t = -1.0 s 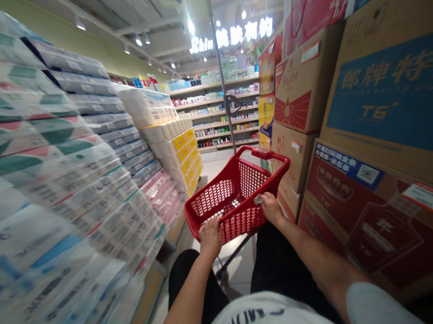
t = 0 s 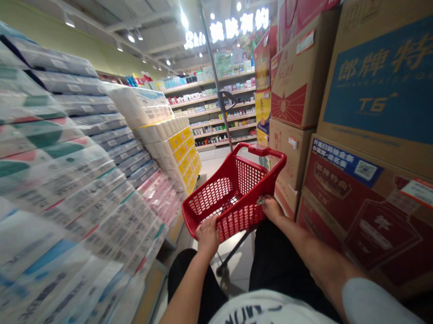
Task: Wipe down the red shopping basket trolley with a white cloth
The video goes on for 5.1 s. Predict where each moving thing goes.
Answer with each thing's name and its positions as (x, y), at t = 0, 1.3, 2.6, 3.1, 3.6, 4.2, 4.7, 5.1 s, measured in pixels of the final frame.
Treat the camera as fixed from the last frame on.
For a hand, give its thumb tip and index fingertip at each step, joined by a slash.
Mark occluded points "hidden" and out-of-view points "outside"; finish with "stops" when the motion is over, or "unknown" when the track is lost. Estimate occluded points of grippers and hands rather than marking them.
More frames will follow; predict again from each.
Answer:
small white cloth: (260, 201) (246, 208) (234, 214) (227, 218) (218, 227) (219, 230) (241, 202) (239, 206)
left hand: (216, 228)/(217, 216) (215, 229)/(217, 217) (211, 238)/(212, 221) (213, 235)/(214, 219) (212, 238)/(214, 218) (215, 237)/(215, 216) (217, 234)/(217, 215) (217, 234)/(217, 214)
right hand: (264, 203)/(259, 201) (250, 209)/(245, 206) (238, 218)/(233, 214) (231, 222)/(225, 219) (222, 231)/(217, 231) (225, 229)/(218, 227) (244, 206)/(238, 201) (242, 209)/(235, 203)

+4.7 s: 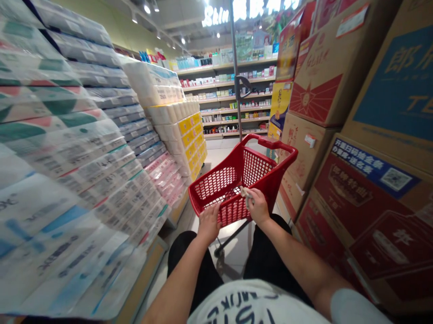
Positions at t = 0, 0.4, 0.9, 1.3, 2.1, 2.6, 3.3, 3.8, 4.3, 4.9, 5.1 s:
small white cloth: (246, 194) (243, 198) (224, 210) (239, 203) (261, 191) (243, 204) (227, 215) (219, 219) (216, 222) stops
left hand: (218, 222)/(220, 203) (218, 221)/(220, 203) (217, 222)/(220, 204) (218, 223)/(220, 204) (219, 223)/(220, 204) (220, 222)/(221, 203) (214, 222)/(219, 204) (210, 223)/(215, 205) (203, 224)/(209, 207) stops
right hand: (248, 199)/(243, 193) (246, 201)/(240, 195) (229, 212)/(223, 207) (242, 203)/(236, 199) (264, 194)/(261, 188) (247, 204)/(244, 200) (232, 215)/(226, 212) (222, 219)/(216, 218) (218, 222)/(212, 222) stops

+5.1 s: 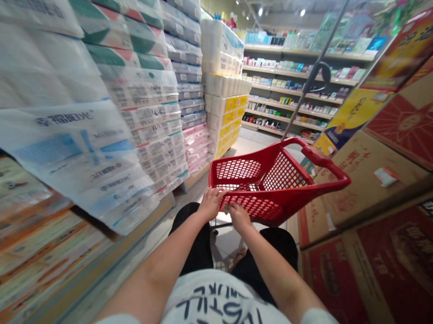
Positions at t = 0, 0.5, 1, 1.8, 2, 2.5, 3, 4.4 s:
small white cloth: (227, 209) (237, 208) (235, 209) (237, 210) (238, 209) (243, 207) (242, 209) (248, 208)
right hand: (232, 210)/(226, 207) (240, 211)/(234, 206) (239, 208)/(233, 204) (239, 207)/(235, 202) (240, 209)/(236, 205) (245, 209)/(241, 204) (245, 209)/(241, 204) (252, 207)/(246, 203)

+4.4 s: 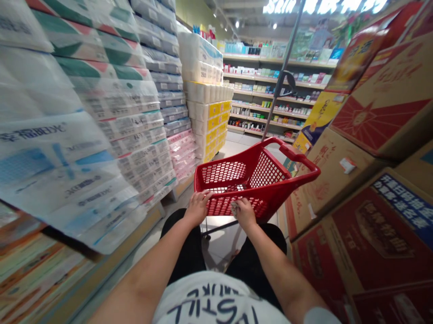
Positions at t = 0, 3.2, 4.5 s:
red shopping basket trolley: (249, 182) (246, 180) (240, 180)
small white cloth: (235, 207) (235, 209) (239, 199)
left hand: (204, 207)/(213, 194) (234, 194)/(234, 183) (221, 188)/(219, 194)
right hand: (238, 206)/(233, 203) (236, 207)/(231, 203) (244, 198)/(241, 196)

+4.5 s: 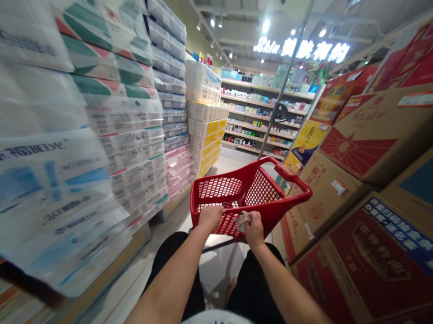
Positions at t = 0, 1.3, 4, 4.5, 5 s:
red shopping basket trolley: (244, 200) (223, 195) (229, 190) stops
small white cloth: (243, 221) (218, 217) (228, 221) (229, 222) (223, 220)
left hand: (225, 209)/(222, 214) (202, 203)/(202, 206) (214, 207)/(215, 197) (214, 207)/(215, 197) (211, 209)/(212, 196)
right hand: (248, 219)/(245, 216) (218, 223)/(210, 220) (232, 224)/(225, 219) (232, 224)/(227, 218) unknown

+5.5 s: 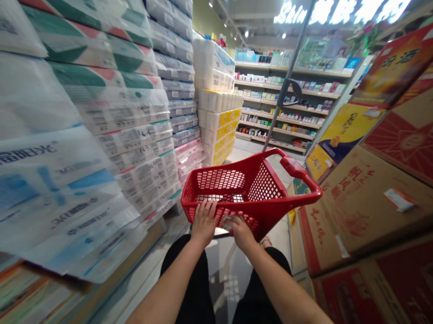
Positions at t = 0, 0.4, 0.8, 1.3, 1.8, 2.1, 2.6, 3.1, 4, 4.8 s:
small white cloth: (227, 223) (225, 224) (221, 217) (228, 225) (237, 227) (243, 228) (244, 230) (235, 221) (228, 220) (226, 222)
left hand: (216, 215)/(216, 201) (214, 214)/(215, 200) (210, 216)/(210, 202) (210, 216)/(210, 202) (214, 214)/(214, 201) (231, 213)/(232, 200) (230, 212)/(231, 199) (230, 212)/(231, 200) (219, 210)/(220, 199) (219, 212)/(220, 201)
right hand: (232, 222)/(224, 217) (231, 225)/(222, 218) (229, 222)/(220, 215) (233, 228)/(225, 222) (238, 231)/(235, 222) (247, 230)/(240, 223) (245, 230)/(240, 225) (238, 227)/(236, 216) (230, 224)/(226, 218) (230, 223)/(224, 217)

